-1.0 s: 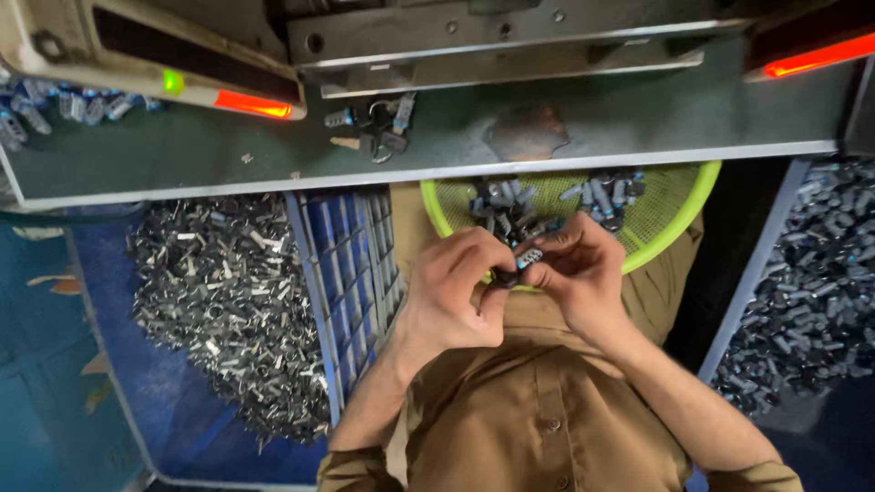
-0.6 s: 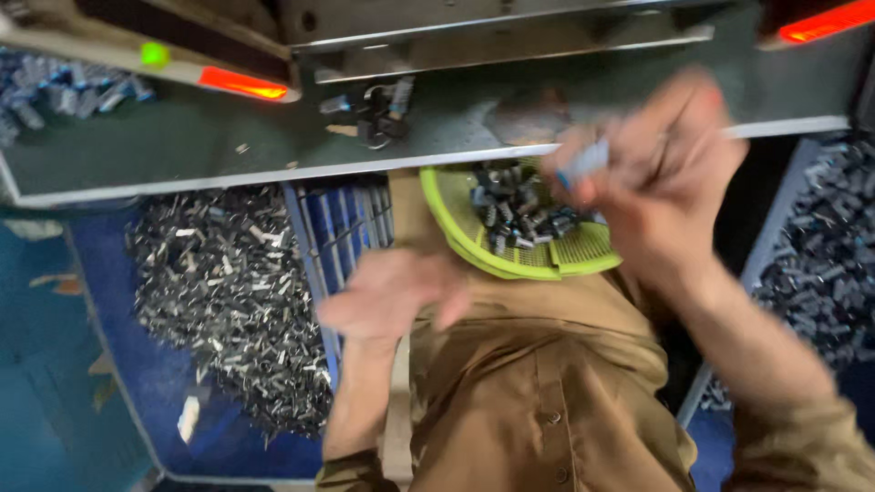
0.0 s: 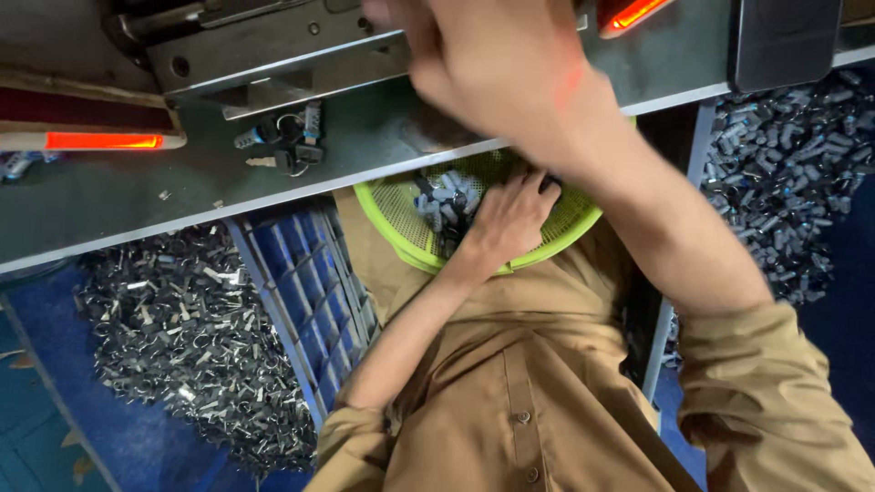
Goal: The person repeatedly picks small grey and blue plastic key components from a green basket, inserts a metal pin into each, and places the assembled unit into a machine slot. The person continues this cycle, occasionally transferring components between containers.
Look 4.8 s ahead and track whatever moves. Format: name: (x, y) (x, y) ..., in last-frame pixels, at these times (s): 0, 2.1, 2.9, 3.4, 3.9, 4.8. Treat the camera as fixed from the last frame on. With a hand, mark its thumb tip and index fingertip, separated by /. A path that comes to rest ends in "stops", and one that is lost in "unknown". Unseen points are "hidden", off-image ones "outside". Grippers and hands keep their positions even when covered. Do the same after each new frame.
left hand: (536, 209)/(550, 188) (426, 253)/(465, 261) (472, 259)/(482, 238) (437, 265)/(433, 234) (550, 141)/(542, 133) (544, 232)/(531, 220)
right hand: (446, 49)/(422, 37) (471, 103)/(447, 92) (511, 233)/(534, 216) (451, 58)/(446, 45) (458, 55)/(431, 37) (565, 226)/(600, 214)

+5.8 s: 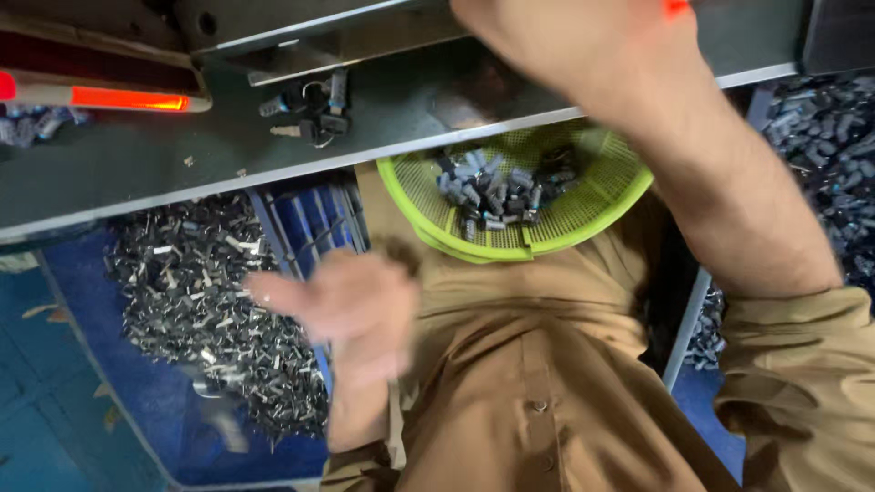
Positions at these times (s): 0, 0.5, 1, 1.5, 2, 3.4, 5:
grey and blue lock cylinder: hidden hidden (572, 216) (544, 171) hidden hidden hidden
black-headed keys on a ring: hidden hidden (529, 216) (487, 216) hidden hidden hidden
left hand: (334, 344)/(361, 343) (553, 172)/(576, 139) (552, 219)/(547, 205) (467, 222)/(486, 205) (468, 237)/(485, 248) (519, 212)/(520, 163) unknown
right hand: (510, 18)/(480, 8) (650, 181)/(645, 171) (574, 218)/(591, 206) (537, 166)/(557, 142) outside (533, 215)/(534, 187) unknown

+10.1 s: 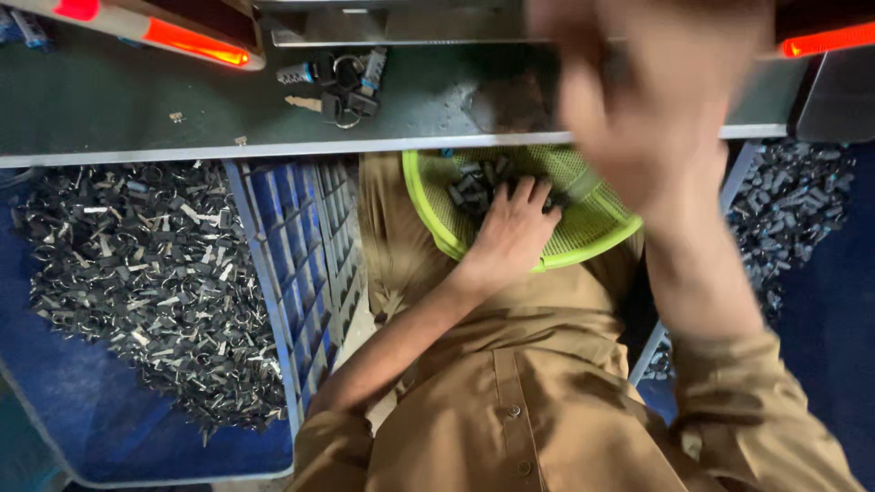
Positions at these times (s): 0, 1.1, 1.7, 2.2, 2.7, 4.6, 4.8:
grey and blue lock cylinder: hidden (568, 237) (596, 211) hidden hidden hidden hidden
black-headed keys on a ring: hidden (537, 247) (495, 255) (462, 282) hidden hidden hidden
left hand: (548, 228)/(554, 213) (545, 246)/(541, 231) (491, 247)/(497, 250) (452, 276)/(470, 289) (472, 270)/(484, 282) (322, 474)/(398, 473) (314, 370)/(367, 363)

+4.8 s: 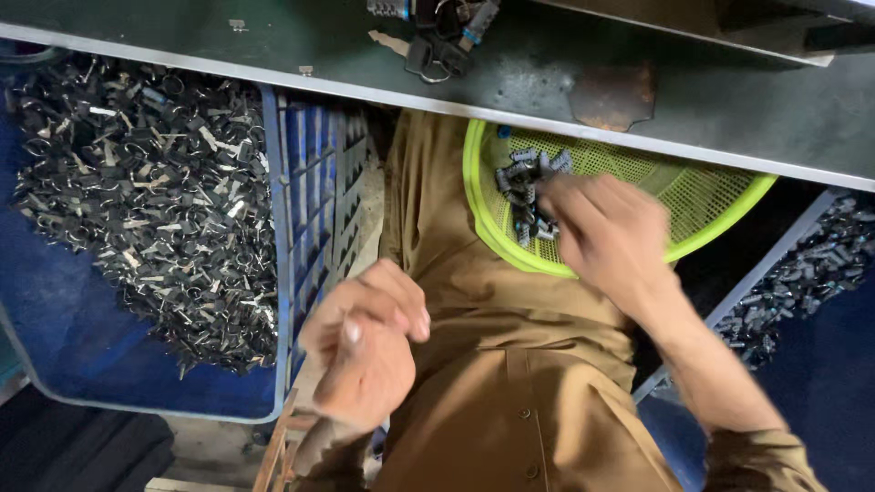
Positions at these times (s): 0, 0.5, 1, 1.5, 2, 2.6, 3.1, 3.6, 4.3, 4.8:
grey and blue lock cylinder: hidden hidden (629, 177) outside outside hidden hidden hidden hidden hidden
black-headed keys on a ring: hidden hidden (517, 224) (499, 224) (500, 211) (500, 232) hidden hidden hidden hidden
grey and blue lock cylinder: hidden hidden hidden hidden hidden (533, 224) (701, 31) outside outside hidden
grey and blue lock cylinder: hidden hidden hidden hidden hidden hidden hidden hidden (590, 210) (568, 213)
left hand: (355, 321)/(401, 324) (486, 266)/(491, 266) (529, 221)/(526, 208) (498, 212)/(495, 203) (491, 208)/(481, 189) (513, 249)/(502, 214) (438, 267)/(473, 235) (561, 226)/(554, 212) (568, 210)/(578, 197) (551, 212)/(535, 210)
right hand: (576, 207)/(559, 192) (543, 202)/(548, 170) (660, 174)/(708, 169) outside (525, 220)/(535, 204) (531, 215)/(564, 213) (740, 23)/(776, 35) unknown

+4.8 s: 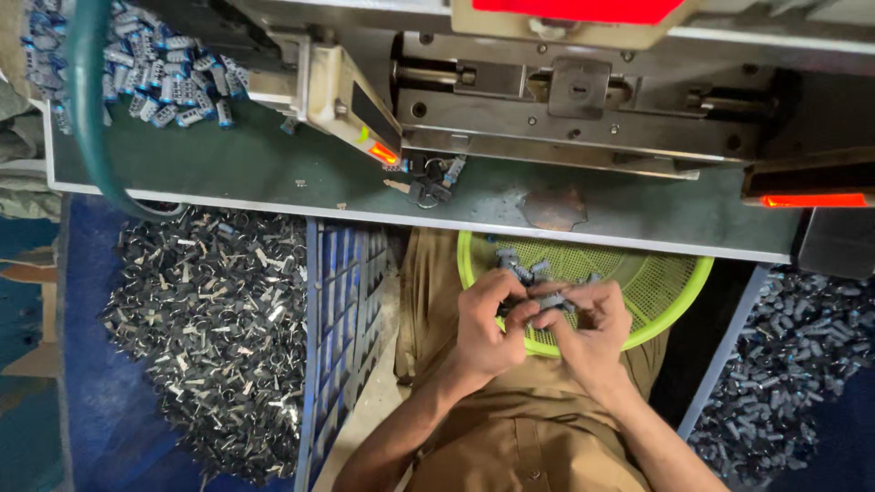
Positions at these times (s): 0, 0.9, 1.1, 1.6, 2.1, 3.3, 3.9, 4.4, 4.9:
grey and blue lock cylinder: (550, 301) (653, 176) (584, 270) (607, 314) outside hidden hidden hidden hidden
black-headed keys on a ring: (513, 307) (471, 326) (449, 345) (476, 343) (500, 341) (489, 350) (464, 347) hidden hidden
grey and blue lock cylinder: hidden hidden (487, 323) (512, 333) (535, 342) (524, 334) (550, 329) hidden hidden
left hand: (534, 301)/(520, 300) (468, 330)/(477, 323) (467, 353)/(469, 341) (538, 345)/(533, 300) (519, 346)/(520, 328) (498, 372)/(487, 335) (517, 352)/(471, 347) (505, 327)/(501, 307) (511, 324)/(512, 323)
right hand: (548, 305)/(572, 293) (626, 195)/(671, 190) (578, 277)/(581, 283) (623, 322)/(618, 308) (827, 277)/outside (522, 337)/(543, 323) (552, 316)/(582, 318) unknown

